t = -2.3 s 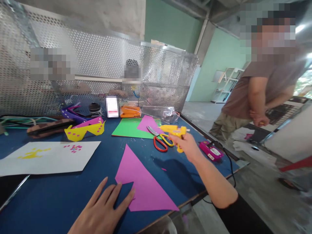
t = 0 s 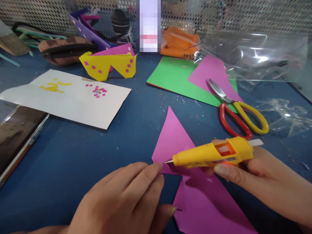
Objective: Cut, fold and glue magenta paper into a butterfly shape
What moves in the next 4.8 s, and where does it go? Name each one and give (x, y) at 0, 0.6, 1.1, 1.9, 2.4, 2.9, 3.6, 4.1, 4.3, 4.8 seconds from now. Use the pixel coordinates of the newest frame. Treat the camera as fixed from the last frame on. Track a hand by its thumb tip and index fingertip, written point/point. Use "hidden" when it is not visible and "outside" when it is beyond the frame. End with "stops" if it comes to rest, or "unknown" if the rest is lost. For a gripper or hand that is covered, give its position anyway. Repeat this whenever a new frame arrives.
left hand: (167, 201)/(164, 178) (162, 165)/(163, 167) (160, 167)/(165, 175) stops
right hand: (205, 164)/(195, 163) (211, 163)/(204, 167) (213, 163)/(203, 161) (210, 163)/(201, 163) unknown

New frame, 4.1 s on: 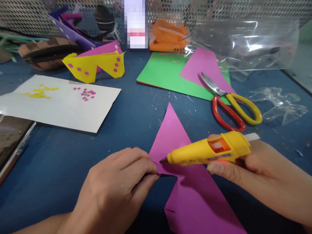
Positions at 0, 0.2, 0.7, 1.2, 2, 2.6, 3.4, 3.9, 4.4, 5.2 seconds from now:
yellow hot glue gun: (216, 149) (217, 150) (218, 149) (219, 151) (221, 152) (222, 151) (239, 149) hidden (249, 148) (295, 189)
left hand: (155, 166)/(159, 174) (154, 169)/(158, 175) (155, 167)/(159, 173) (155, 166)/(158, 174) (155, 167)/(159, 175) (156, 167)/(159, 175) (153, 188)/(160, 186) (163, 195)/(160, 173) (162, 199)/(165, 174) (164, 203)/(165, 175)
right hand: (201, 166)/(192, 163) (200, 166)/(191, 164) (200, 162)/(190, 163) (203, 167)/(195, 168) (202, 166)/(186, 162) (203, 170)/(189, 161) (210, 161)/(197, 159) (211, 162)/(194, 152) (211, 149)/(207, 156) (230, 163)/(247, 184)

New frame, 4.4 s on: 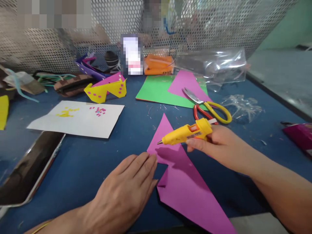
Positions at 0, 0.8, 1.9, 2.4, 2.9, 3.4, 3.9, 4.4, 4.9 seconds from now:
yellow hot glue gun: (192, 133) (208, 142) (265, 106) (247, 101) (255, 106) stops
folded magenta paper butterfly: (176, 166) (176, 166) (176, 166) (176, 166) (176, 166) (169, 153) (170, 151) stops
left hand: (156, 177)/(159, 164) (157, 181)/(159, 165) (154, 188)/(162, 167) (153, 187)/(163, 166) (155, 192)/(162, 169) (154, 194)/(161, 170) (154, 192)/(157, 163) (153, 187)/(156, 161) (153, 185)/(158, 161)
right hand: (184, 140)/(187, 148) (199, 149)/(216, 165) (247, 115)/(238, 121) (248, 108)/(247, 107) (182, 195)/(167, 166) (162, 205)/(157, 168) (159, 218)/(158, 166) (159, 215)/(158, 166) (159, 211)/(157, 166)

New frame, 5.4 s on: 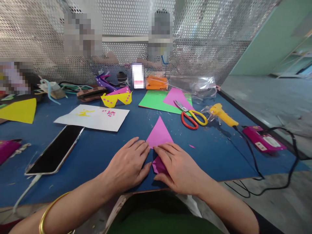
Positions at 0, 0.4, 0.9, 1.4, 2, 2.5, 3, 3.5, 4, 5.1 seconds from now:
folded magenta paper butterfly: (163, 142) (163, 145) (162, 143) (165, 150) (163, 148) (156, 147) (157, 148) (154, 149) (155, 153) (160, 144)
left hand: (151, 161)/(152, 149) (151, 164)/(152, 149) (149, 162)/(152, 151) (146, 138)/(148, 131) (150, 144)/(141, 151) (142, 166)/(135, 177) (145, 152)/(149, 151) (143, 157)/(145, 156) (149, 153)/(149, 154) (164, 168)/(166, 156)
right hand: (152, 177)/(153, 150) (155, 173)/(156, 151) (155, 175)/(156, 150) (166, 179)/(164, 165) (186, 163)/(180, 157) (176, 160)/(172, 157) (176, 168)/(172, 162) (173, 163)/(170, 158) (175, 155)/(170, 152) (223, 119)/(222, 117)

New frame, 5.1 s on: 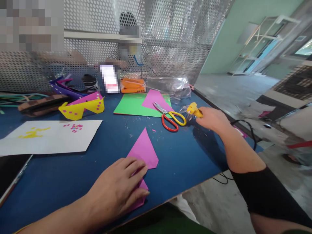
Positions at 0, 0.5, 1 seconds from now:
yellow hot glue gun: (195, 110) (220, 110) (184, 162)
left hand: (148, 187)/(150, 170) (148, 188)/(150, 172) (150, 203)/(151, 179)
right hand: (199, 118)/(199, 116) (205, 116)/(204, 117) (175, 166)/(184, 172)

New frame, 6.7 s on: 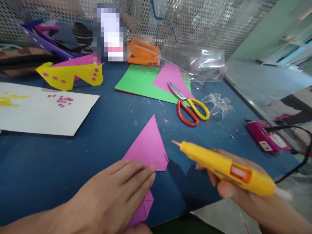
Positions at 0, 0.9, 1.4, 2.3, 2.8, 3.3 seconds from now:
left hand: (156, 230)/(157, 180) outside/(158, 181) (154, 225)/(156, 183) (149, 186)/(151, 177) (150, 188)/(151, 176) (149, 185)/(151, 176)

